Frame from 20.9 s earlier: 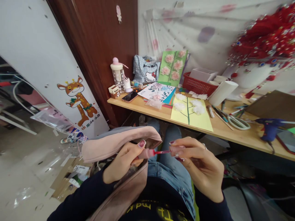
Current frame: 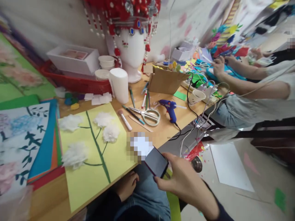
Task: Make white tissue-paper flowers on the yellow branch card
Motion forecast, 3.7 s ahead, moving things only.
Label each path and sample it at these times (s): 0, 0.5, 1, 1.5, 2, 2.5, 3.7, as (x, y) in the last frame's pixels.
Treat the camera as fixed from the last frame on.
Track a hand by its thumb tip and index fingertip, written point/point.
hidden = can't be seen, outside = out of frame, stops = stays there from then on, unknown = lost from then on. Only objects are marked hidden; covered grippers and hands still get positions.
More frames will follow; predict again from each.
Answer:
red-cased smartphone: (150, 157) (140, 149) (145, 148) (143, 147) (151, 147) (151, 148) (150, 150)
white charging cable: hidden (155, 171) (160, 167) (157, 173) (157, 164) (157, 163) (162, 178)
right hand: (160, 176)/(162, 162) (146, 158)/(154, 146) (164, 144)/(163, 150) (157, 154)/(158, 161) (157, 153)/(154, 159) (157, 152)/(155, 159) (170, 144)/(157, 139)

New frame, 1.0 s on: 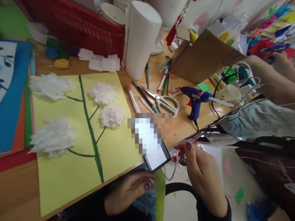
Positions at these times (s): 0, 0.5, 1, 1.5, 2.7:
red-cased smartphone: (151, 143) (151, 142) (158, 143) (158, 144) (160, 148)
white charging cable: (171, 174) (165, 179) (163, 165) (163, 164) (170, 187)
left hand: (149, 183)/(157, 178) (150, 173)/(157, 165) (146, 164)/(151, 157) (145, 163)/(151, 153) (156, 174)/(163, 185)
right hand: (184, 147)/(175, 151) (170, 156)/(165, 162) (166, 153)/(159, 157) (166, 152)/(159, 156) (198, 152)/(173, 138)

